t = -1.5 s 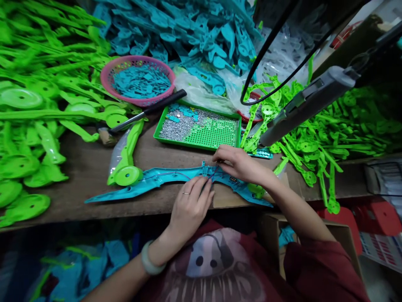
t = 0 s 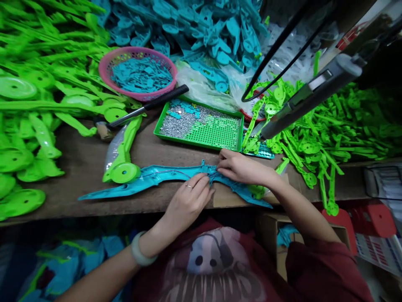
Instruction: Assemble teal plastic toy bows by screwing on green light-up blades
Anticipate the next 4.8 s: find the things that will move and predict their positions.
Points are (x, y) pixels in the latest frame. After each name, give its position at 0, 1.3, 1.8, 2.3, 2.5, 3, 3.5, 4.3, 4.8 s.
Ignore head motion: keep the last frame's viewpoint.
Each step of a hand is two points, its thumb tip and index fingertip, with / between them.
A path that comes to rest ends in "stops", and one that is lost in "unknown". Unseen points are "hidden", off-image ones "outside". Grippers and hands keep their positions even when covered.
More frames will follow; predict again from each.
left hand: (212, 190)/(213, 185) (211, 189)/(211, 187) (212, 189)/(211, 189) (212, 189)/(212, 190) (211, 189)/(210, 188) (209, 189)/(223, 177) (210, 191)/(222, 178) (211, 192)/(221, 178) (206, 189)/(214, 176)
right hand: (217, 172)/(221, 176) (232, 176)/(232, 178) (230, 174)/(229, 177) (231, 177)/(228, 180) (229, 183)/(224, 184) (234, 192)/(225, 185) (217, 167)/(213, 170) (222, 165)/(224, 169) (222, 165)/(222, 170)

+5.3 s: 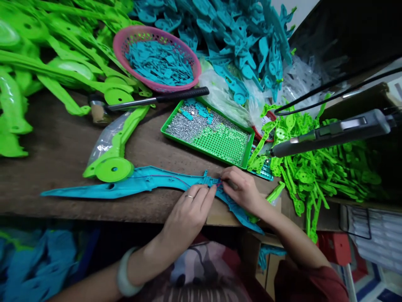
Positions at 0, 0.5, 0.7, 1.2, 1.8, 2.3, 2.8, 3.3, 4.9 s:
right hand: (224, 182)/(221, 185) (222, 184)/(220, 185) (222, 183)/(221, 184) (218, 183)/(217, 186) (218, 182)/(218, 187) (224, 201)/(220, 195) (221, 212)/(219, 196) (233, 206)/(228, 193) (274, 17)/(283, 11)

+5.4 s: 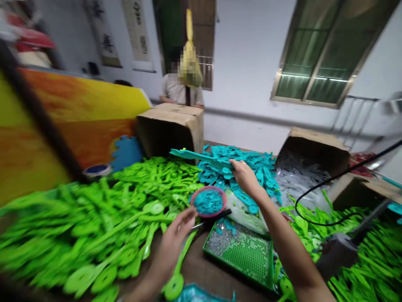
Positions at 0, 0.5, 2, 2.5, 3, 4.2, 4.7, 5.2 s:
teal bow cover half: (221, 163) (170, 266) outside outside outside hidden outside outside
left hand: (190, 225)/(195, 208) (159, 269)/(169, 272) (155, 268)/(157, 254) (175, 264)/(174, 253) (175, 268)/(174, 258) unknown
right hand: (234, 168)/(229, 162) (191, 296)/(195, 241) outside outside outside outside unknown

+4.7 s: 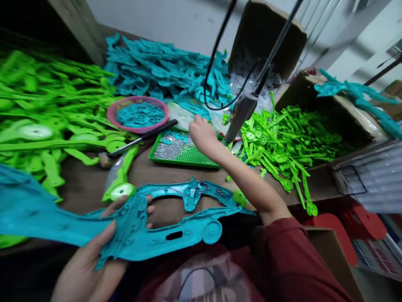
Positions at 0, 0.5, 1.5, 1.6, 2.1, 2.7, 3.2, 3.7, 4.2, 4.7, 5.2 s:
teal bow cover half: (126, 231) (96, 246) (131, 237) (132, 237) (136, 235) (171, 193) (186, 192) (196, 186) (198, 194) stops
left hand: (124, 215)/(126, 201) (95, 232)/(97, 216) (129, 219)/(135, 202) (130, 219)/(134, 203) (130, 223)/(134, 202) (162, 205)/(175, 192) (169, 200)/(185, 197) (89, 221)/(87, 216) (92, 210)/(88, 203) (92, 216)/(92, 215) (91, 215)/(95, 212)

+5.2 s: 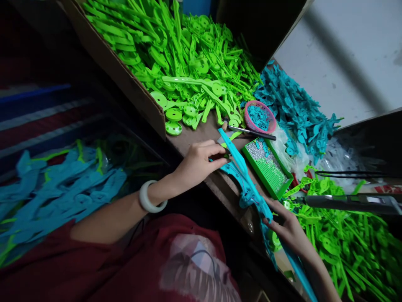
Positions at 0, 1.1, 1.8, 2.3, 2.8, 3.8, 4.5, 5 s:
teal bow cover half: (259, 201) (253, 196) (254, 195) (254, 195) (255, 196) (264, 207) (254, 198) (256, 201)
grey electric screwdriver: (352, 203) (352, 203) (352, 203) (352, 203) (352, 203) (352, 203) (353, 186) (308, 167)
left hand: (226, 159)/(227, 158) (200, 154)/(207, 144) (212, 158)/(222, 153) unknown
right hand: (264, 218)/(259, 199) (261, 205)/(260, 187) (260, 205)/(259, 186) (256, 205)/(261, 188) (286, 250)/(290, 251) (294, 274)/(297, 266) (332, 191)/(337, 179) (244, 232)/(251, 220)

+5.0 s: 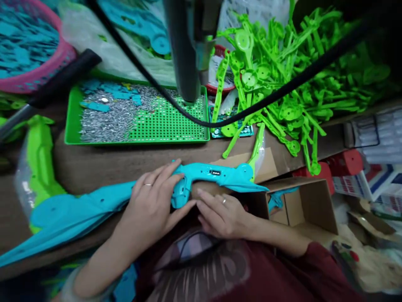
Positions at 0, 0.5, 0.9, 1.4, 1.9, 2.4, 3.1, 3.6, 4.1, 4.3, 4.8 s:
grey electric screwdriver: (185, 46) (185, 46) (185, 46) (185, 46) (231, 29) (218, 43) (214, 37) (209, 166) (242, 27) (218, 42) (237, 22)
left hand: (191, 196)/(186, 177) (187, 197)/(189, 173) (185, 200)/(186, 176) (186, 200)/(191, 177) (179, 200)/(191, 186) (174, 207)/(183, 187) (173, 211)/(184, 191) (173, 212)/(184, 198) (174, 209)/(185, 193) (167, 211)/(185, 190) (166, 206)/(178, 188)
right hand: (200, 219)/(195, 204) (196, 213)/(192, 202) (199, 213)/(193, 207) (213, 220)/(206, 212) (190, 70)/(170, 33) (130, 40)/(144, 31) (121, 37)/(138, 37) (89, 206)/(65, 172) (109, 46)/(136, 61) (130, 47)/(146, 37) (121, 42)/(127, 29)

